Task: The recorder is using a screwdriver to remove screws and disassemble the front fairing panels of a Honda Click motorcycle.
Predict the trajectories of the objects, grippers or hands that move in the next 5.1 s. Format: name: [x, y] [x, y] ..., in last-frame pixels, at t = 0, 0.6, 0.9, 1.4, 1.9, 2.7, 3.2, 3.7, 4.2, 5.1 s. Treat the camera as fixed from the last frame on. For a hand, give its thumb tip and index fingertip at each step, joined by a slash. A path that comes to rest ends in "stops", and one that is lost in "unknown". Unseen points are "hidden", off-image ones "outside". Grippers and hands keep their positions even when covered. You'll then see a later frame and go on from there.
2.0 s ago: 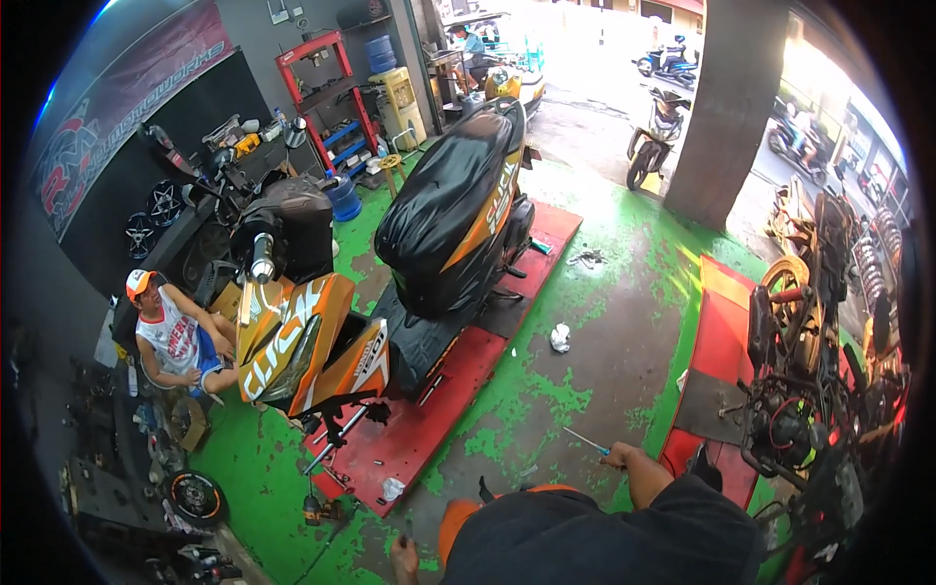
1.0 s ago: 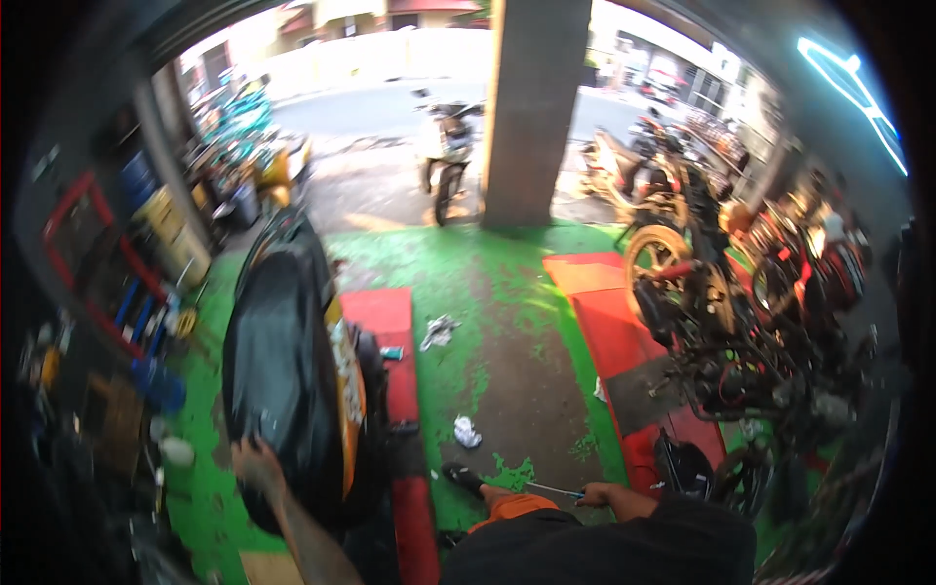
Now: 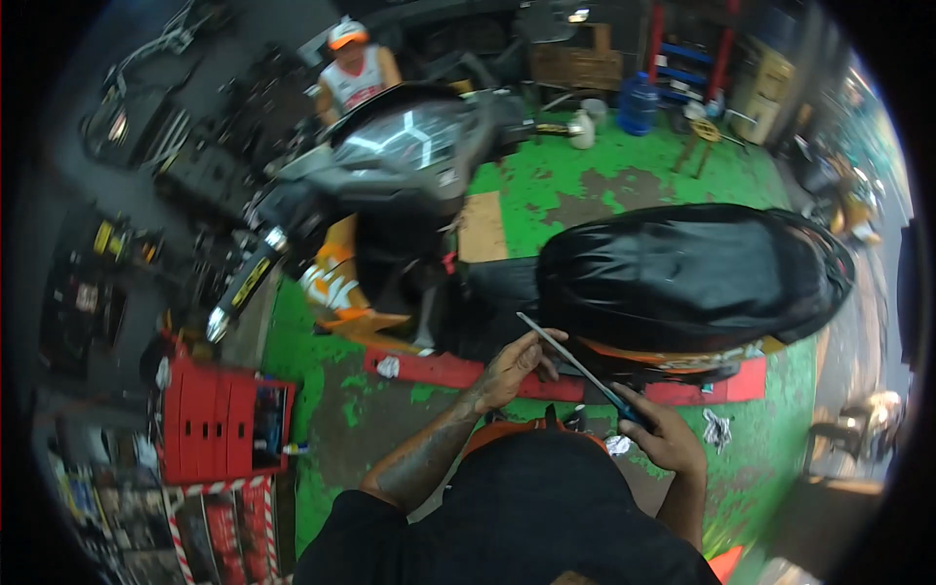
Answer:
blue-handled screwdriver: [588, 374] [458, 282] [435, 257] [440, 258] [434, 265] [433, 264] [433, 255] [421, 263] [421, 249] [425, 255]
left hand: [546, 353]/[562, 346] [391, 270]/[414, 263] [379, 258]/[397, 252] [382, 256]/[401, 253] [380, 262]/[399, 258] [380, 262]/[398, 258] [387, 256]/[402, 250] [372, 268]/[391, 255] [386, 255]/[405, 246] [402, 259]/[415, 252]
right hand: [620, 428]/[617, 389] [521, 306]/[525, 285] [486, 267]/[491, 249] [484, 268]/[491, 249] [477, 283]/[481, 260] [477, 276]/[480, 255] [481, 262]/[488, 266] [455, 267]/[460, 267] [464, 231]/[465, 259] [498, 271]/[476, 242]

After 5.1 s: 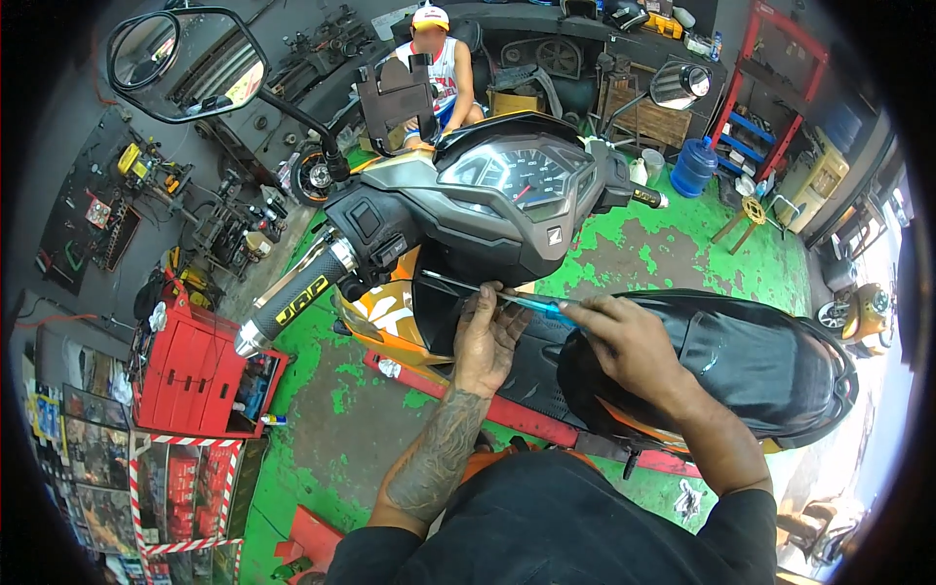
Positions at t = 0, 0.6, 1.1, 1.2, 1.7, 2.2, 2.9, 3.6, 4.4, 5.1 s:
blue-handled screwdriver: [512, 298] [523, 305] [525, 308] [523, 308] [527, 309] [527, 301] [526, 302] [526, 309] [550, 344] [663, 279]
scooter handlebar assembly with speedometer: [497, 192] [497, 192] [497, 192] [497, 192] [497, 192] [497, 192] [497, 192] [497, 192] [502, 197] [540, 218]
left hand: [483, 293]/[495, 287] [489, 296]/[496, 302] [494, 296]/[497, 299] [489, 301]/[493, 299] [495, 297]/[501, 291] [493, 290]/[504, 295] [488, 285]/[501, 285] [489, 291]/[495, 288] [257, 306]/[240, 265] [483, 489]/[471, 444]
right hand: [583, 341]/[573, 306] [591, 345]/[583, 317] [580, 347]/[583, 315] [585, 334]/[589, 311] [580, 343]/[588, 315] [590, 340]/[588, 317] [586, 341]/[587, 316] [585, 336]/[586, 323] [605, 379]/[609, 357] [696, 309]/[706, 301]

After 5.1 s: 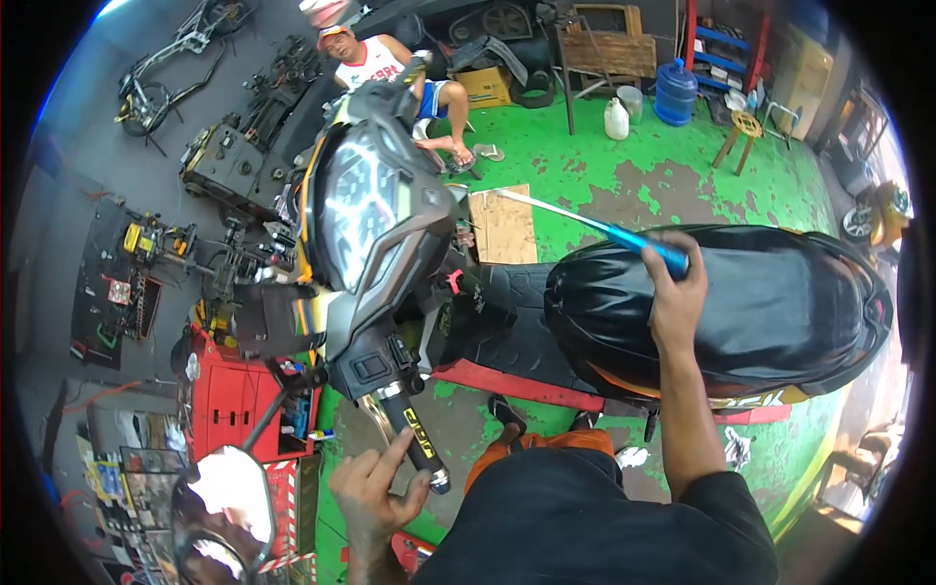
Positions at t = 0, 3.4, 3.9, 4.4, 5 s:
blue-handled screwdriver: [600, 227] [495, 165] [513, 138] [504, 134] hidden
scooter handlebar assembly with speedometer: [377, 219] hidden [309, 257] [331, 233] [341, 226]
right hand: [648, 251]/[662, 239] [570, 179]/[501, 190] [527, 136]/[495, 139] [532, 110]/[491, 132] [519, 130]/[487, 162]

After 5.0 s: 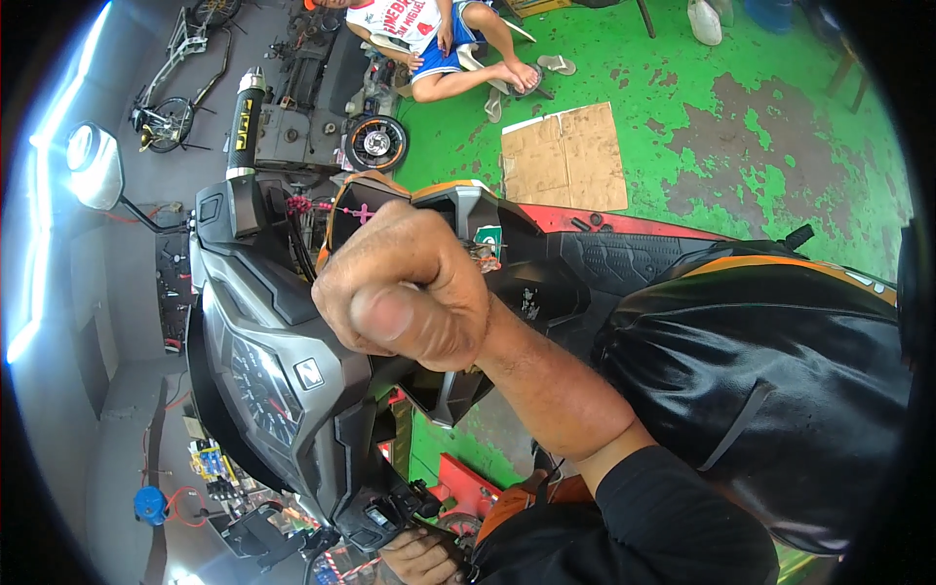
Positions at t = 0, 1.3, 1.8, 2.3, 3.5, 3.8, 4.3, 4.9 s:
blue-handled screwdriver: hidden hidden hidden hidden [419, 215] [405, 224] [358, 276] [331, 293]
scooter handlebar assembly with speedometer: [278, 358] [294, 443] [300, 425] [310, 406] [289, 357] [288, 366] [281, 369] [329, 322]
left hand: [461, 566]/[449, 558] [451, 517]/[436, 503] [458, 504]/[395, 450] [445, 484]/[387, 419] [402, 534]/[367, 494] [382, 540]/[364, 504] [382, 545]/[364, 512] [404, 534]/[373, 508]

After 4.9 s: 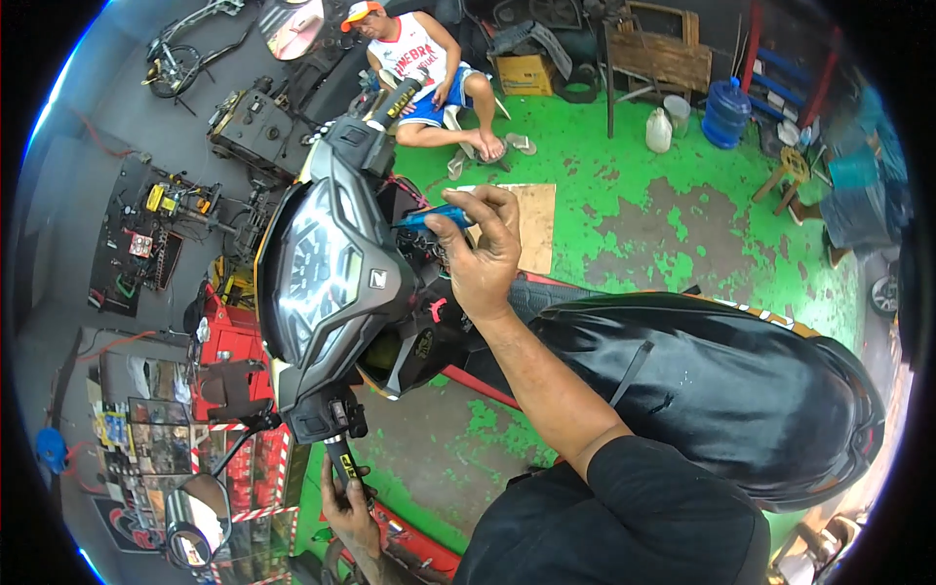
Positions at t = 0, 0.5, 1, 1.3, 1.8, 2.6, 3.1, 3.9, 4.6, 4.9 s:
blue-handled screwdriver: [417, 221] [441, 205] [446, 208] [462, 201] [467, 199] [477, 193] [473, 208] [477, 191] [516, 208] [520, 368]
scooter handlebar assembly with speedometer: [333, 275] [309, 278] [288, 291] [282, 294] [274, 294] [259, 299] [255, 303] [261, 297] [302, 285] [331, 264]
left hand: [354, 482]/[325, 455] [332, 488]/[305, 466] [325, 495]/[296, 476] [326, 497]/[297, 477] [323, 499]/[292, 481] [316, 506]/[288, 487] [315, 506]/[288, 489] [323, 502]/[292, 484] [340, 496]/[303, 480] [373, 511]/[323, 502]
right hand: [431, 224]/[455, 181] [452, 218]/[466, 172] [447, 238]/[459, 200] [465, 228]/[478, 184] [468, 221]/[480, 181] [458, 210]/[483, 171] [460, 206]/[480, 183] [470, 203]/[491, 163] [533, 208]/[565, 185] [462, 385]/[523, 402]

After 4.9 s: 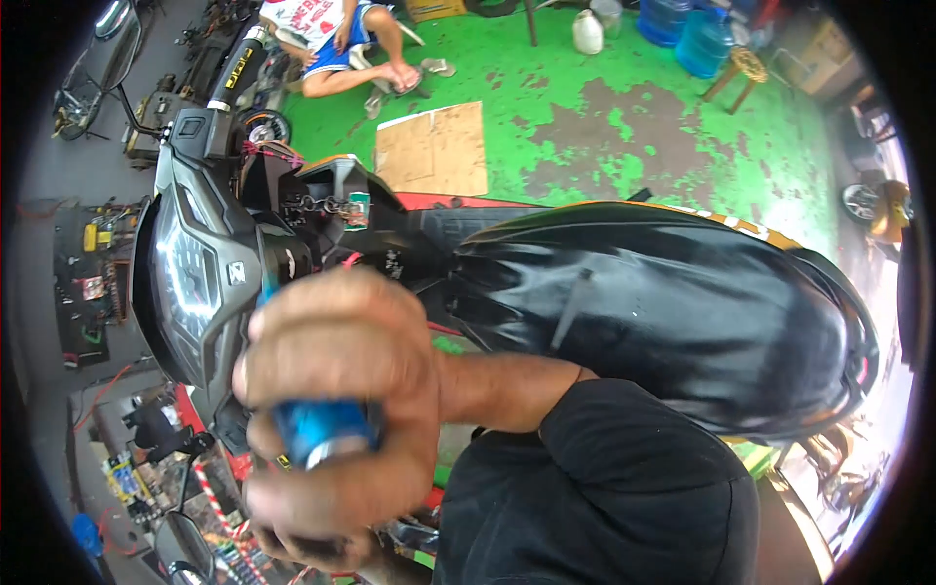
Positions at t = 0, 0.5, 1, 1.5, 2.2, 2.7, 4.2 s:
blue-handled screwdriver: [304, 402] [455, 418] [406, 418] [400, 423] [307, 409] [230, 339] [241, 202]
left hand: [312, 509]/[264, 511] [456, 429]/[450, 415] [416, 424]/[416, 420] [405, 427]/[404, 420] [312, 413]/[315, 417] [233, 342]/[240, 339] [235, 216]/[253, 216]
right hand: [263, 421]/[251, 484] [489, 430]/[452, 405] [601, 276]/[589, 267] [650, 215]/[651, 186] [446, 377]/[445, 367] [221, 348]/[222, 336] [262, 295]/[241, 270]

